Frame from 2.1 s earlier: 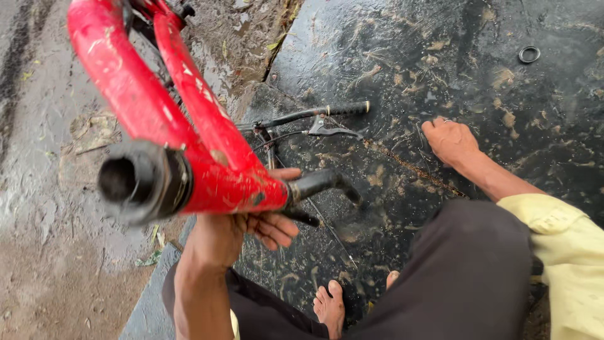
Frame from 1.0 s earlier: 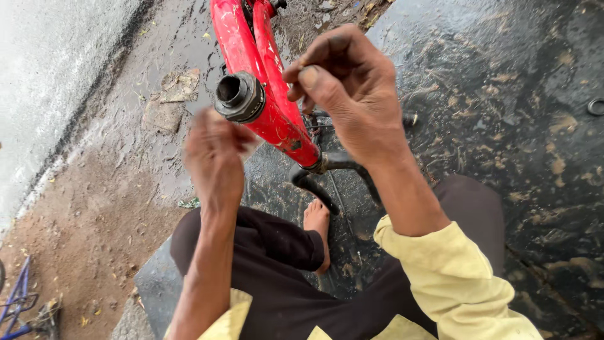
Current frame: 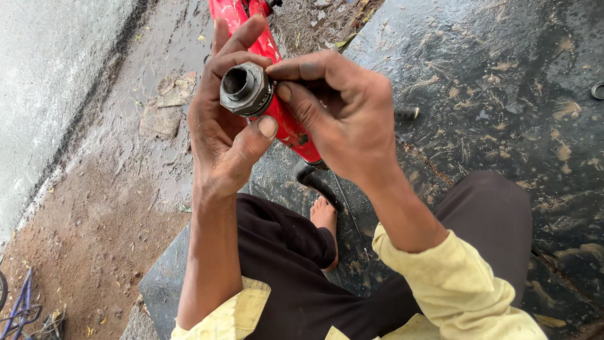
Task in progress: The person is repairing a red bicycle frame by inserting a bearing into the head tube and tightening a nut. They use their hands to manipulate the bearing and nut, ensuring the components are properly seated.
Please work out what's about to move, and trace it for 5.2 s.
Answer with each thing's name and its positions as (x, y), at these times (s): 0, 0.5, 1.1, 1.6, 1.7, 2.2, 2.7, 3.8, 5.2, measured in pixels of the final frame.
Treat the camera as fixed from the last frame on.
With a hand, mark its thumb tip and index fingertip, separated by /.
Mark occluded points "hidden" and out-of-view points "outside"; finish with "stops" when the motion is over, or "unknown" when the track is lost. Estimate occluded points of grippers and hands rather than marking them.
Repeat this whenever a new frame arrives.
red bicycle frame: (283, 118) (229, 23) (208, 27) (226, 33) (224, 30) (283, 83) (309, 80) (333, 90) (332, 81)
black bicycle fork: (310, 176) hidden hidden hidden hidden (373, 149) (381, 130) (398, 124) (401, 129)
metal headset nut: (245, 89) (242, 91) (242, 92) (240, 109) (236, 111) (236, 85) (258, 82) (278, 72) (273, 94)
black handlebar with brake lever: (404, 113) (404, 113) (404, 113) (404, 113) (404, 113) (404, 113) (404, 113) (376, 86) (346, 129)
left hand: (275, 128)/(260, 72) (262, 137)/(260, 78) (189, 107)/(269, 80) (185, 134)/(268, 92) (167, 133)/(260, 91) (152, 113)/(239, 69) (219, 104)/(268, 66) (309, 109)/(300, 68) (270, 91)/(284, 96)
right hand: (285, 87)/(278, 72) (279, 101)/(275, 81) (263, 132)/(279, 87) (253, 131)/(278, 101) (255, 137)/(282, 107) (512, 3)/(507, 32) (472, 135)/(465, 130) (426, 117)/(429, 114) (374, 147)/(370, 144)

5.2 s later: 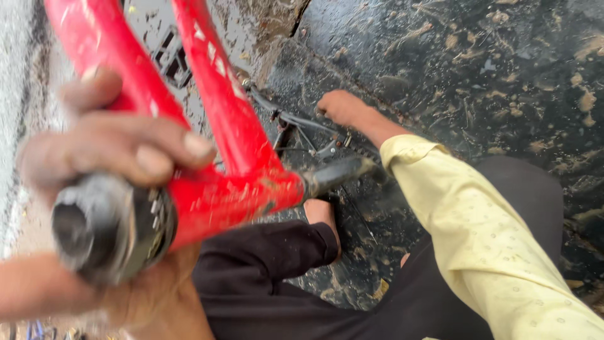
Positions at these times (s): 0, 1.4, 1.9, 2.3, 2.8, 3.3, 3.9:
red bicycle frame: (212, 142) (227, 103) (228, 110) (245, 98) (252, 97) (100, 121) hidden
black bicycle fork: (335, 175) (340, 159) (352, 147) (357, 138) (360, 140) (309, 183) hidden
metal headset nut: (106, 227) (135, 186) hidden hidden hidden (14, 249) hidden
black handlebar with brake lever: (288, 118) (276, 119) stops
left hand: (78, 254)/(155, 176) (36, 249)/(163, 177) (114, 180)/(195, 134) (100, 176)/(184, 123) (115, 174)/(181, 117) outside/(92, 162) unknown
right hand: (328, 115)/(324, 113) (344, 99)/(343, 96) (316, 117)/(310, 115) (315, 120)/(315, 117) (324, 121)/(319, 120) (322, 46)/(328, 37) (337, 232)/(336, 203)

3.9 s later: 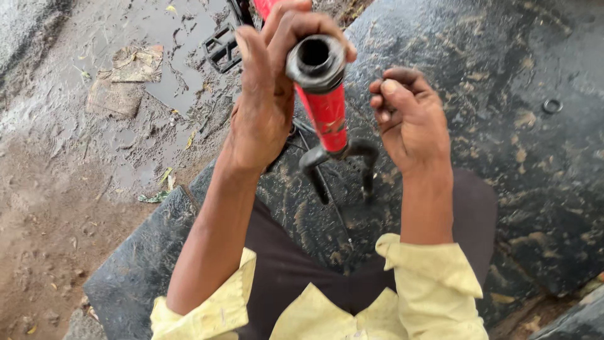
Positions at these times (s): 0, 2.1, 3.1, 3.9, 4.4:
red bicycle frame: (321, 106) (357, 129) (348, 138) (350, 146) (340, 154)
black bicycle fork: (340, 161) (322, 182) (313, 190) (339, 203) (325, 210)
left hand: (236, 47)/(331, 53) (357, 93)/(359, 99) (356, 101)/(359, 105) (351, 109)/(353, 101) (334, 130)/(346, 102)
right hand: (388, 84)/(389, 76) (379, 121)/(394, 146) (422, 106)/(430, 121) (448, 147)/(445, 136) (443, 157)/(442, 140)

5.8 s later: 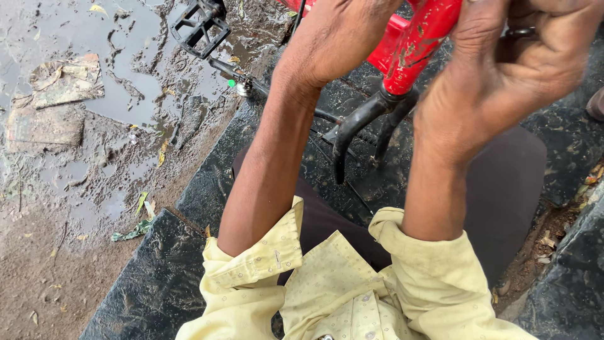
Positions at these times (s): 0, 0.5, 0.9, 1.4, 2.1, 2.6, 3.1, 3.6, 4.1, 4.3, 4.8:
red bicycle frame: (408, 36) (410, 30) (411, 23) outside outside outside outside outside outside outside outside
black bicycle fork: (380, 110) (385, 110) (392, 110) (374, 115) (370, 112) (370, 110) (358, 108) (409, 53) (402, 58) (406, 55) (407, 52)
right hand: outside/(492, 19) outside/(527, 0) (429, 114)/(412, 80) (387, 95)/(400, 102) (384, 95)/(395, 99) (377, 93)/(388, 102) (369, 105)/(380, 99) outside outside outside outside

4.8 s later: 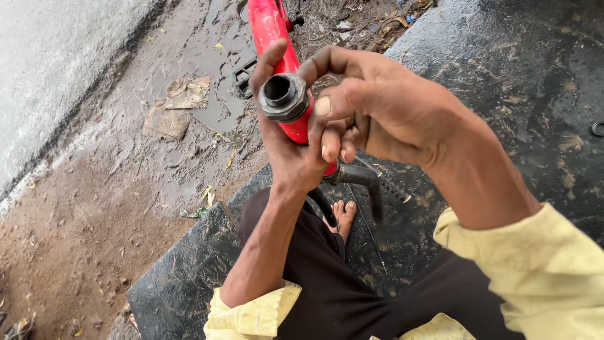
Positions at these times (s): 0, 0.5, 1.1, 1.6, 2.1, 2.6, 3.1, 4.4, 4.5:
red bicycle frame: (283, 64) (285, 64) (285, 62) (286, 61) (293, 72) (303, 81) (305, 85) (299, 79) (297, 79)
black bicycle fork: (349, 181) (349, 182) (347, 178) (349, 178) (359, 185) (368, 191) (370, 195) (360, 189) (360, 190)
metal headset nut: (283, 96) (286, 96) (286, 94) (284, 93) (285, 107) (294, 113) (295, 116) (295, 110) (293, 110)
left hand: (327, 104)/(278, 56) (324, 111)/(280, 60) (327, 107)/(281, 62) (327, 108)/(279, 55) (337, 118)/(284, 63) (347, 126)/(294, 71) (350, 132)/(303, 76) (342, 123)/(295, 75) (342, 125)/(293, 73)
right hand: (324, 103)/(305, 84) (322, 103)/(308, 83) (321, 105)/(306, 77) (321, 103)/(310, 84) (323, 96)/(313, 95) (328, 105)/(317, 103) (324, 105)/(330, 107) (326, 123)/(317, 101) (323, 122)/(314, 100)

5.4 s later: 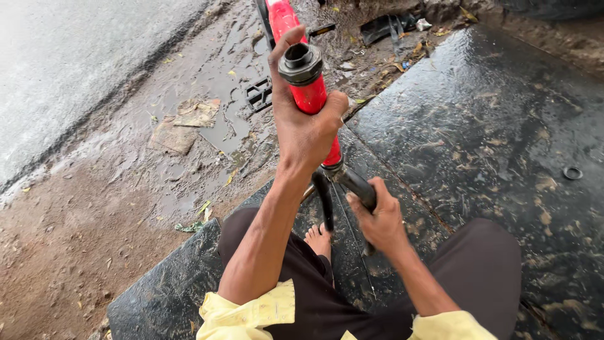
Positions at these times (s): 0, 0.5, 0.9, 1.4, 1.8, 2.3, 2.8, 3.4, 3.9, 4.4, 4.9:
red bicycle frame: (308, 93) (304, 85) (306, 88) (307, 84) (317, 92) (321, 99) (337, 104) (323, 107) (333, 109) (323, 103) (331, 114)
black bicycle fork: (347, 185) (346, 180) (345, 185) (345, 188) (344, 187) (346, 170) (341, 189) (340, 186) (353, 186) (354, 185) (352, 198)
metal headset nut: (300, 63) (298, 55) (300, 57) (300, 48) (302, 43) (304, 45) (325, 53) (307, 53) (319, 59) (306, 56) (316, 73)
left hand: (336, 96)/(297, 35) (337, 88)/(297, 22) (337, 92)/(300, 26) (349, 73)/(301, 23) (301, 67)/(316, 35) (302, 72)/(316, 40) (317, 76)/(336, 51) (309, 77)/(318, 47) (316, 78)/(332, 59) (310, 77)/(323, 54) (325, 89)/(331, 61)
right hand: (350, 195)/(362, 191) (344, 199)/(356, 193) (348, 206)/(358, 196) (342, 203)/(353, 198) (341, 203)/(351, 200) (361, 179)/(366, 156) (320, 208)/(374, 158) (359, 156)/(350, 141) (357, 218)/(340, 178) (370, 162)/(358, 153) (343, 167)/(336, 141)

